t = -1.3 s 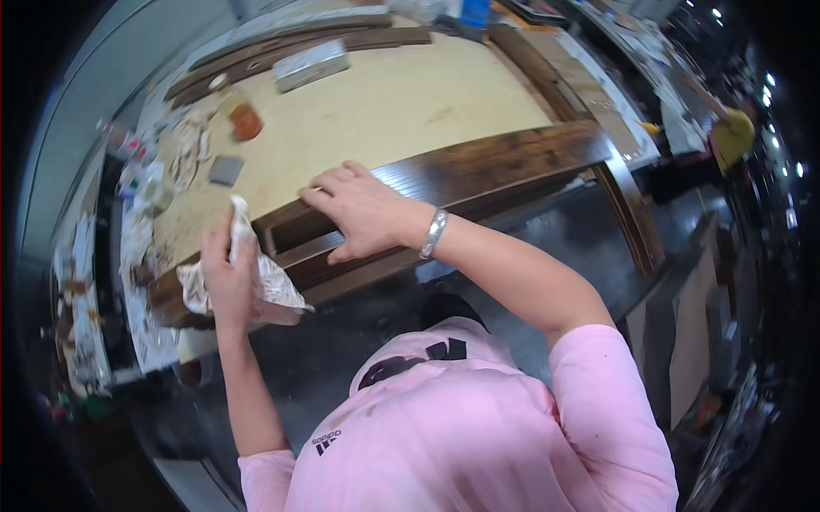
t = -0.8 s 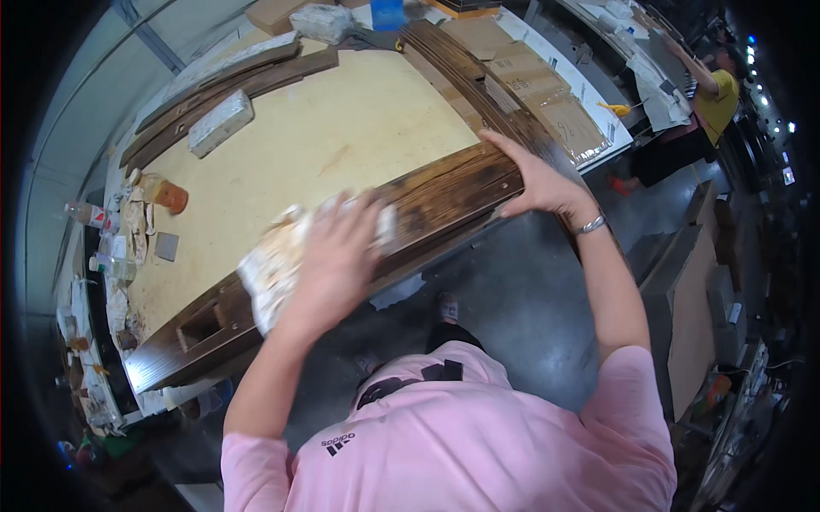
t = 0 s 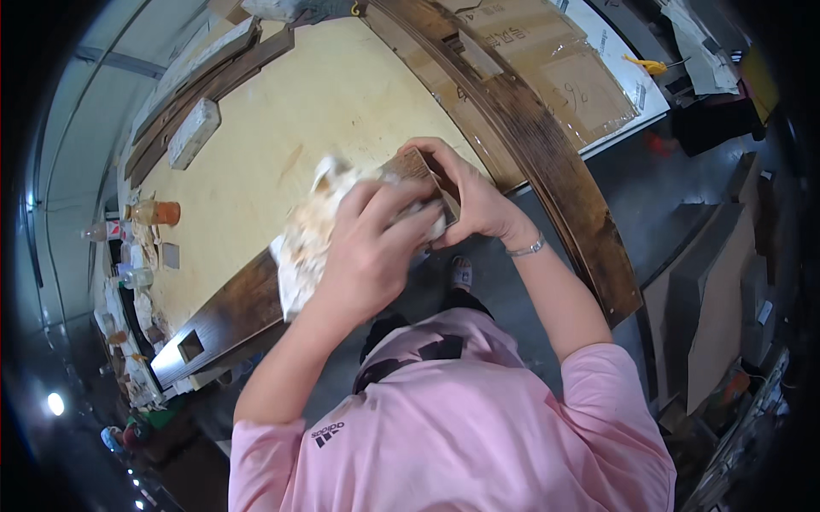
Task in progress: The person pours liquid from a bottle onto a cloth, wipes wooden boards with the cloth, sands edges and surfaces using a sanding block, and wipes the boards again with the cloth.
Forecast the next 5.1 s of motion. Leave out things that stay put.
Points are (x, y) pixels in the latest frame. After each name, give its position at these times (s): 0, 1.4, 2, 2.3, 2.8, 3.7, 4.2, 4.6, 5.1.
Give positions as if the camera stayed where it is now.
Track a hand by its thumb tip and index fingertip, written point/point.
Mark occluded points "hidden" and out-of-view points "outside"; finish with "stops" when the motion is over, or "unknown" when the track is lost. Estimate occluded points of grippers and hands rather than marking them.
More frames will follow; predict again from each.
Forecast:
stained white cloth: (323, 228) (324, 232) (314, 244) (206, 329) (193, 376) (210, 346) (198, 363) (198, 371) (199, 373)
dark wooden board with rectangular slot: (288, 271) (290, 271) (289, 277) (276, 280) (246, 304) (244, 301) (232, 302) stops
left hand: (414, 242)/(432, 211) (433, 214)/(436, 203) (411, 190)/(408, 176) (245, 283)/(237, 271) (209, 339)/(204, 334) (246, 305)/(237, 300) (180, 339)/(174, 334) (174, 349)/(178, 350) (221, 341)/(213, 338)
right hand: (428, 247)/(403, 150) (426, 250)/(398, 159) (433, 249)/(407, 152) (440, 242)/(423, 140) (356, 289)/(289, 202) (309, 293)/(264, 246) stops

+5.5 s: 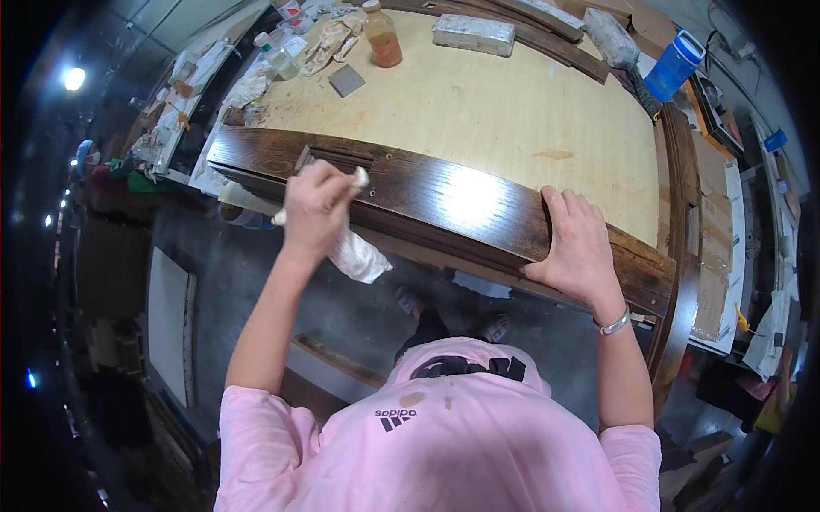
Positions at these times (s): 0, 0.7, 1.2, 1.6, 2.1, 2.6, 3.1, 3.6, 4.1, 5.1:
stained white cloth: (350, 243) (269, 152) (210, 148) (219, 142) (258, 149) (217, 159) (254, 177) (366, 160) (552, 218) (613, 223)
dark wooden board with rectangular slot: (436, 189) (427, 189) (461, 197) (467, 200) (398, 183) (405, 185) (442, 201) (463, 200) (464, 216) (484, 219)
left hand: (350, 191)/(351, 182) (310, 158)/(317, 134) (254, 131)/(255, 115) (260, 186)/(272, 128) (308, 175)/(316, 145) (206, 135)/(214, 123) (260, 168)/(266, 136) (382, 130)/(416, 103) (600, 234)/(620, 241) (641, 311)/(668, 318)
right hand: (540, 260)/(549, 199) (555, 270)/(565, 200) (573, 293)/(593, 214) (565, 286)/(593, 210) (422, 244)/(431, 146) (433, 234)/(437, 157) (407, 221)/(420, 159) (392, 222)/(409, 164) (376, 210)/(379, 180) (367, 197)/(365, 187)

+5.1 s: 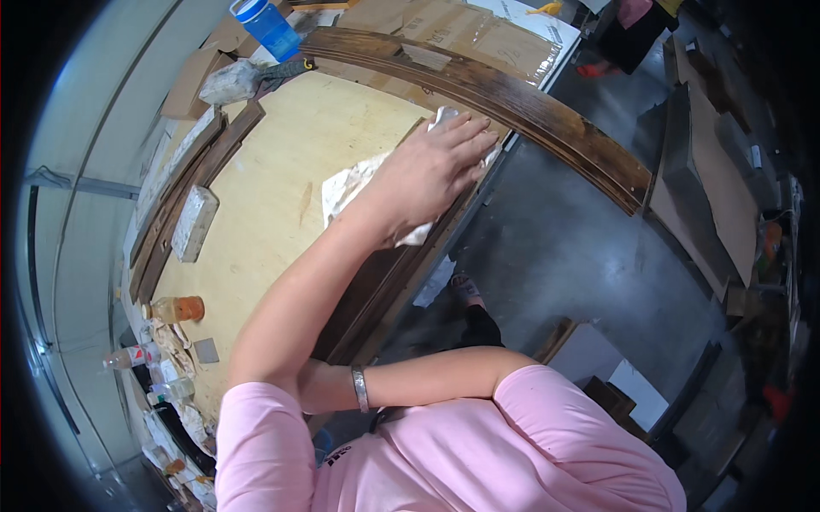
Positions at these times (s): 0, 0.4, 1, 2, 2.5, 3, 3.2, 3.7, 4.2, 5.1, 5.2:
stained white cloth: (361, 189) (356, 191) (312, 274) (226, 476) (249, 500) (247, 457) (253, 443) (270, 501) (268, 456) (305, 498) (316, 491)
dark wooden board with rectangular slot: (359, 282) (360, 273) (338, 315) (288, 360) (273, 344) (289, 350) (289, 356) (299, 338) (296, 348) (256, 403) (256, 403)
stack of dark wooden boards: (384, 301) (384, 301) (384, 301) (384, 301) (384, 301) (384, 301) (345, 350) (352, 333) (348, 350) (233, 499) (233, 499)
small thin gray sanding pad: hidden hidden hidden hidden hidden hidden hidden (238, 459) (243, 443) (210, 448) (234, 468)
left hand: (472, 172)/(493, 135) (456, 154)/(468, 122) (368, 223)/(375, 187) (216, 475)/(213, 470) (243, 502)/(236, 499) (236, 443)/(224, 441) (243, 430)/(231, 427) (258, 498)/(260, 492) (253, 440)/(255, 447) (285, 475)/(246, 458) (297, 471)/(261, 453)
right hand: (288, 396)/(282, 392) (282, 393)/(273, 388) (309, 388)/(289, 371) (327, 368)/(267, 349) (274, 342)/(270, 326) (326, 366)/(272, 330) (324, 365)/(271, 342) (340, 353)/(277, 322) (334, 372)/(274, 313) (216, 461)/(206, 459) (237, 470)/(226, 471)

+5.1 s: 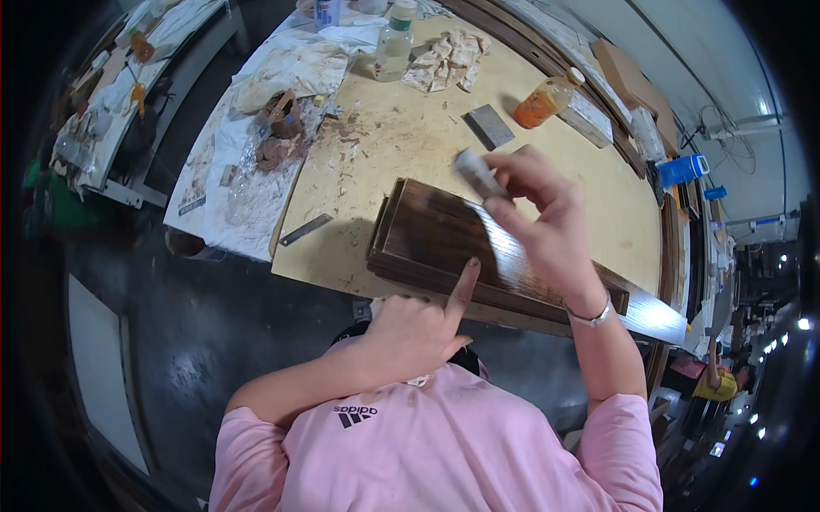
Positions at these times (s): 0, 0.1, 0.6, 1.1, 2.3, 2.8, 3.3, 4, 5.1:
stained white cloth: (413, 379) (417, 378) (416, 376) (417, 372) (459, 147) (459, 147) (459, 147) (438, 123) (441, 236)
gray sanding block: (488, 127) (488, 127) (488, 127) (488, 127) (485, 140) (396, 178) (392, 162) hidden (369, 144)
small thin gray sanding pad: (478, 177) (419, 229) (384, 253) (451, 158) (540, 222) (552, 223) (557, 220) (552, 218) (517, 214)
left hand: (469, 335)/(470, 257) (462, 340)/(462, 272) (468, 332)/(472, 258) (464, 333)/(474, 259) (468, 139)/(486, 126) (380, 189)/(392, 146) (390, 177)/(393, 147) (429, 125)/(425, 110) (375, 250)/(403, 203)
right hand: (489, 207)/(480, 175) (450, 248)/(426, 216) (419, 250)/(387, 234) (452, 164)/(457, 160) (545, 232)/(548, 224) (554, 231)/(555, 222) (556, 229)/(557, 222) (553, 228)/(555, 220) (523, 231)/(530, 235)

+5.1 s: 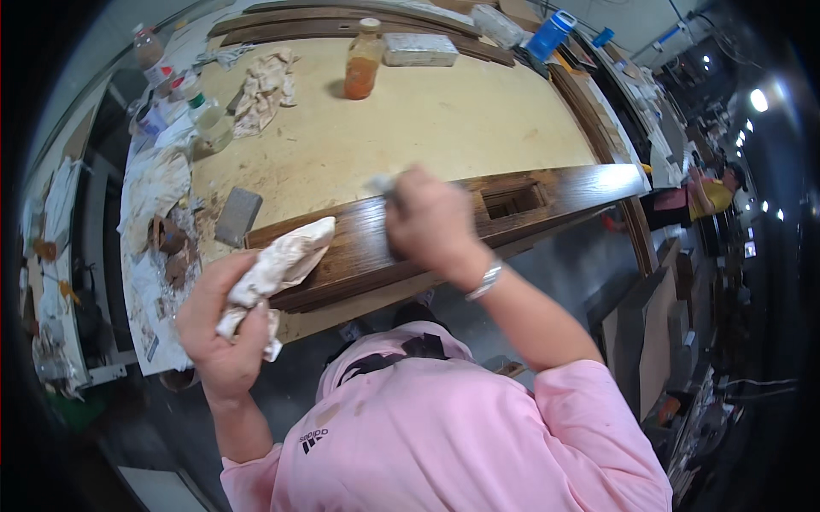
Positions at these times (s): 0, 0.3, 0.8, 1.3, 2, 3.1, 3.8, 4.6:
stained white cloth: (279, 271) (394, 215) (407, 203) (357, 202) (328, 206) (315, 200) (353, 200) (402, 187)
dark wooden board with rectangular slot: (545, 192) (545, 192) (545, 192) (547, 192) (535, 190) (527, 191) (554, 193) (545, 199)
small thin gray sanding pad: (382, 187) (507, 160) (558, 162) (624, 163) (636, 190) (647, 201) (524, 221) (505, 244)
left hand: (254, 307)/(246, 261) (374, 239)/(389, 184) (386, 233)/(401, 187) (340, 230)/(330, 192) (314, 231)/(299, 196) (310, 223)/(298, 188) (379, 202)/(368, 197) (405, 204)/(405, 180)
right hand: (394, 199)/(403, 198) (511, 169)/(519, 173) (561, 164)/(565, 171) (625, 159)/(626, 168) (639, 192)/(638, 187) (642, 206)/(647, 199) (525, 235)/(535, 220) (501, 256)/(509, 245)

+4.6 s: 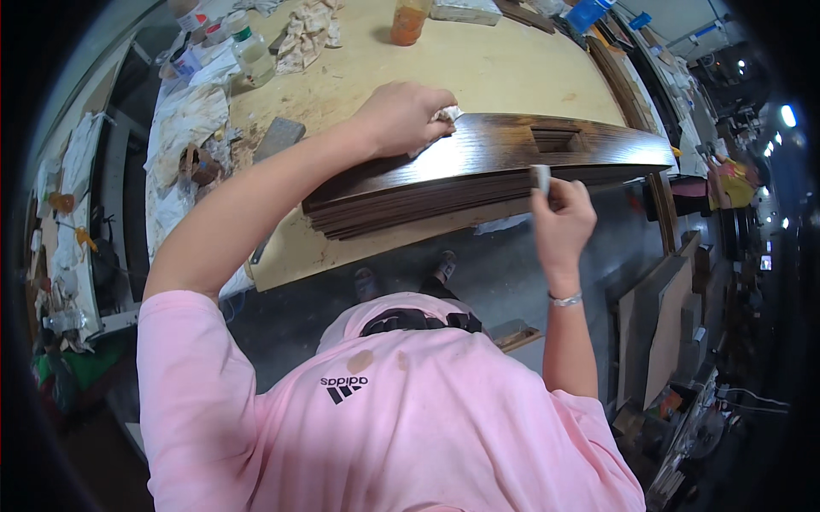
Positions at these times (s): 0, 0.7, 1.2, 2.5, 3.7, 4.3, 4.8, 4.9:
stained white cloth: (442, 122) (428, 131) (369, 148) (582, 124) (655, 134) (677, 147) (674, 178) (680, 167)
dark wooden board with rectangular slot: (579, 141) (575, 129) (575, 129) (606, 140) (570, 142) (547, 150) (542, 148) (538, 146)
small thin gray sanding pad: (541, 180) (242, 182) hidden hidden hidden hidden hidden hidden
left hand: (446, 134)/(445, 114) (252, 188)/(239, 174) (281, 149)/(280, 129) (368, 141)/(342, 141) (313, 137)/(306, 147) (283, 147)/(272, 152) (268, 150)/(260, 150) (264, 158)/(255, 154)
right hand: (537, 191)/(545, 181) (433, 150)/(450, 97) (397, 206)/(376, 194) (576, 137)/(579, 121) (659, 138)/(658, 134) (686, 158)/(682, 147) (680, 188)/(680, 178) (687, 179)/(688, 168)

